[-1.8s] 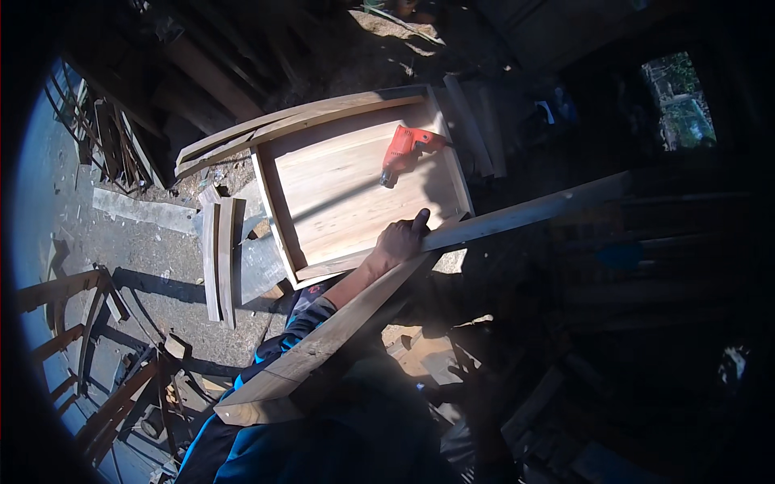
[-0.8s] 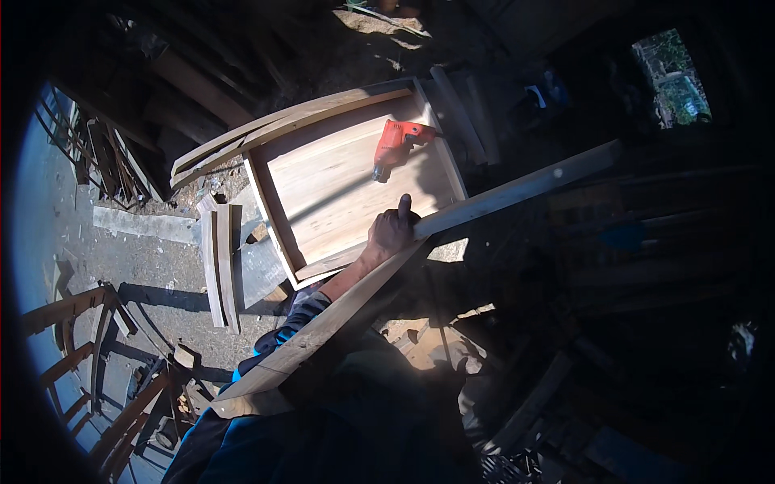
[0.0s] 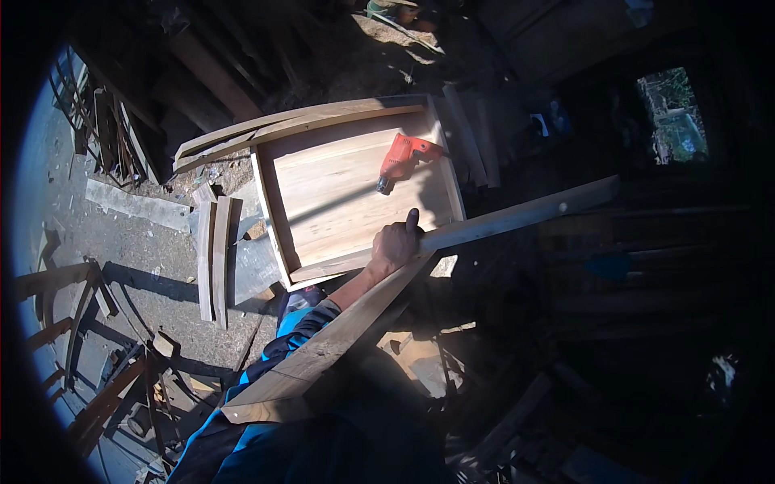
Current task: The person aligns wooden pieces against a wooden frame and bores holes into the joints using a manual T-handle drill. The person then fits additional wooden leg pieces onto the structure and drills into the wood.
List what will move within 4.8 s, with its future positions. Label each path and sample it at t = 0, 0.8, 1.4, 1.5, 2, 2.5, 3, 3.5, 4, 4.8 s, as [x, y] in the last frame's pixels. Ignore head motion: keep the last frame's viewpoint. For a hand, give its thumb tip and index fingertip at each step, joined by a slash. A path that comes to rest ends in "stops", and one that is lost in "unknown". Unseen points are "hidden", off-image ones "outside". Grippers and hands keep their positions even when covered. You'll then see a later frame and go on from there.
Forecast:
left hand: [418, 229]/[417, 216] [414, 213]/[419, 234] [392, 269]/[428, 238] [400, 272]/[428, 234] [404, 267]/[419, 231] [407, 271]/[420, 236] stops
right hand: [444, 385]/[473, 374] [463, 376]/[447, 366] [474, 382]/[467, 375] [461, 383]/[467, 374] [434, 382]/[467, 374] [467, 373]/[430, 379] [439, 392]/[458, 387] [433, 379]/[447, 375] [455, 373]/[448, 365] [438, 371]/[461, 360]

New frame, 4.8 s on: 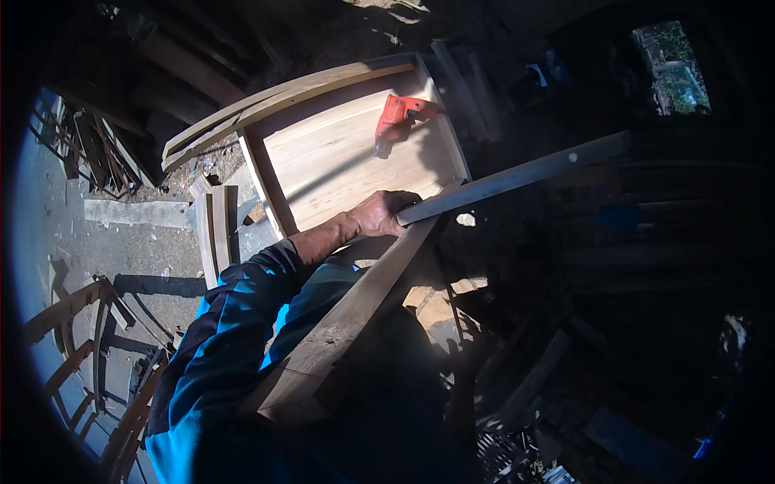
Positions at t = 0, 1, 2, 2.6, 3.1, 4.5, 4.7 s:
left hand: [416, 236]/[420, 203] [416, 239]/[422, 204] [419, 241]/[423, 206] [420, 239]/[424, 213] [419, 234]/[423, 205] [415, 235]/[433, 203] [414, 233]/[437, 207]
right hand: [454, 340]/[477, 327] [457, 354]/[469, 347] [463, 346]/[481, 334] [459, 338]/[464, 337] [471, 335]/[458, 342] [478, 331]/[452, 343] [474, 332]/[451, 344]

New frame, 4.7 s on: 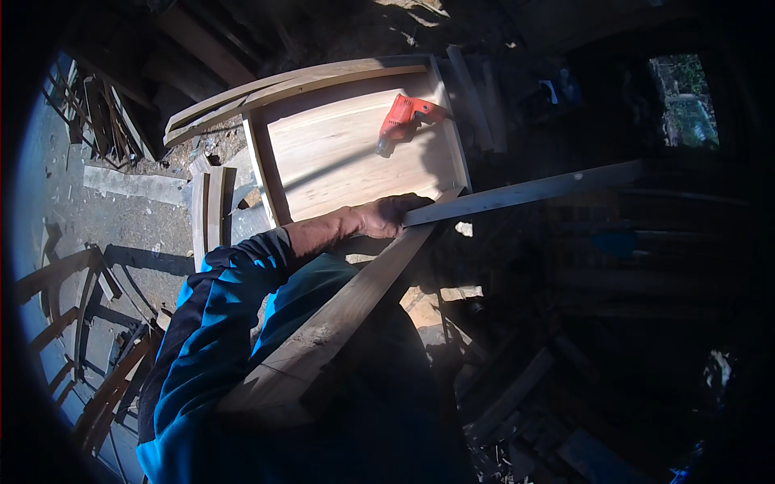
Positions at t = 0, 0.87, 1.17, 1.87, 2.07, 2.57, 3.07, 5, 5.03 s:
left hand: [406, 234]/[432, 210] [403, 234]/[437, 206] [404, 236]/[429, 194] [407, 250]/[432, 207] [399, 241]/[432, 203] [403, 240]/[429, 208] [416, 238]/[437, 206] [401, 235]/[436, 205] [403, 233]/[437, 205]
right hand: [458, 340]/[434, 350] [450, 348]/[439, 356] [463, 335]/[452, 351] [453, 347]/[444, 358] [453, 346]/[441, 355] [453, 347]/[444, 353] [447, 347]/[438, 354] [444, 354]/[445, 352] [444, 355]/[446, 354]

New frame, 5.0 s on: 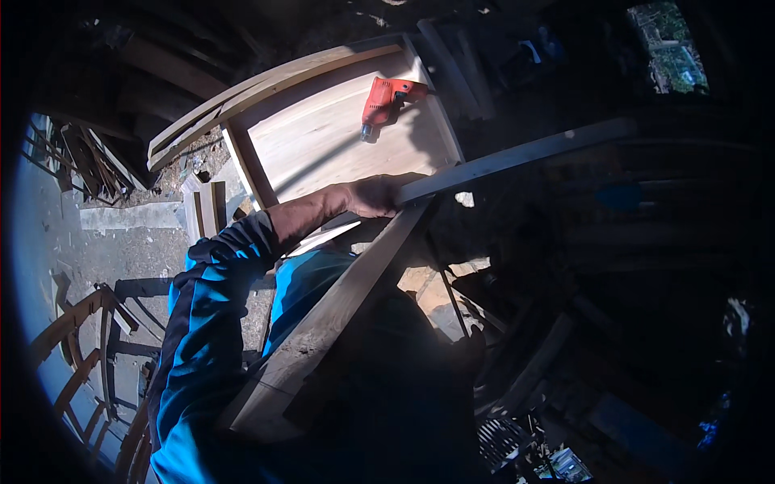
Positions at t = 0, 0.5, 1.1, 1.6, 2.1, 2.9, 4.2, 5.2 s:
X-shaped crossed wooden leg assembly: [417, 201] [415, 204] [416, 205] [416, 208] [412, 206] [417, 204] [401, 213] [380, 197]
long metal T-handle tool: [446, 282] [447, 280] [446, 281] [447, 284] [448, 282] [449, 280] [428, 283] [417, 283]
left hand: [400, 216]/[431, 182] [405, 218]/[432, 183] [406, 219]/[431, 184] [403, 221]/[433, 187] [404, 197]/[428, 184] [417, 206]/[430, 187] [401, 213]/[400, 181] [384, 200]/[392, 181]
right hand: [461, 335]/[463, 333] [463, 344]/[481, 334] [460, 342]/[467, 335] [453, 345]/[467, 332] [466, 336]/[466, 331] [473, 334]/[471, 341] [462, 330]/[459, 325] [452, 322]/[429, 329]

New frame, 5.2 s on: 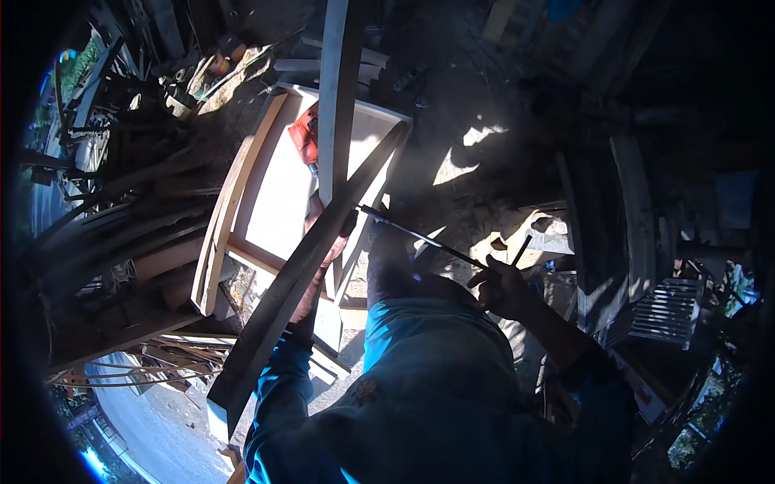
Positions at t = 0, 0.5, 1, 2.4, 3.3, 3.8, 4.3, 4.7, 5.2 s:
X-shaped crossed wooden leg assembly: [338, 208] [332, 208] [334, 210] [327, 210] [323, 210] [322, 207] [321, 203] [319, 203] [324, 206]
long metal T-handle tool: [429, 241] [429, 244] [425, 241] [426, 254] [416, 252] [430, 252] stops
left hand: [341, 208]/[335, 190] [340, 212]/[334, 196] [341, 209]/[335, 195] [327, 207]/[321, 199] [325, 214]/[319, 202] [326, 216]/[318, 205] [328, 218]/[320, 206] [329, 215]/[321, 201] [335, 214]/[328, 198]
right hand: [494, 245]/[476, 270] [502, 274]/[505, 246] [485, 258]/[494, 284] [497, 292]/[511, 261] [473, 267]/[451, 283] [486, 289]/[489, 259] [466, 264]/[461, 296] [473, 303]/[493, 270] [481, 270]/[492, 250]

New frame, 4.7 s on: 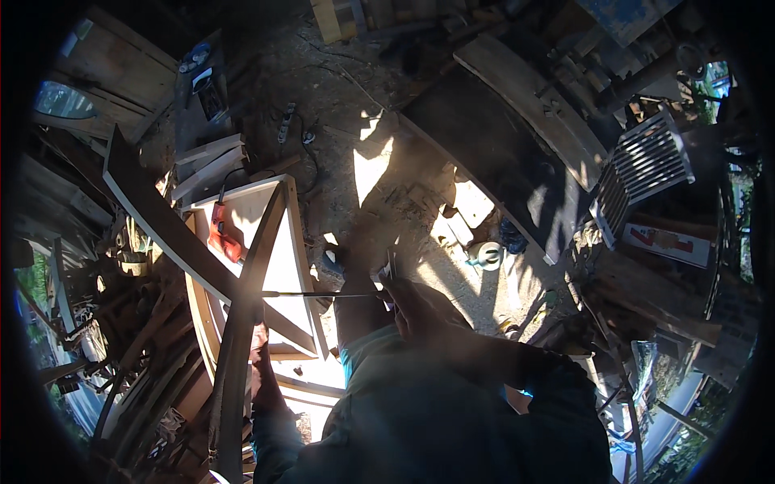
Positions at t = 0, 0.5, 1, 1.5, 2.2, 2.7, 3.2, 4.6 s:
left hand: [257, 299]/[248, 291] [255, 299]/[247, 288] [252, 302]/[244, 290] [256, 297]/[248, 283] [242, 287]/[246, 279] [249, 294]/[249, 283] [254, 292]/[252, 282] [256, 295]/[252, 285]
right hand: [395, 309]/[389, 273] [380, 278]/[378, 256] [379, 270]/[377, 293] [410, 297]/[389, 277] [367, 289]/[373, 276] [406, 301]/[413, 266] [390, 290]/[382, 273] [381, 293]/[374, 264]

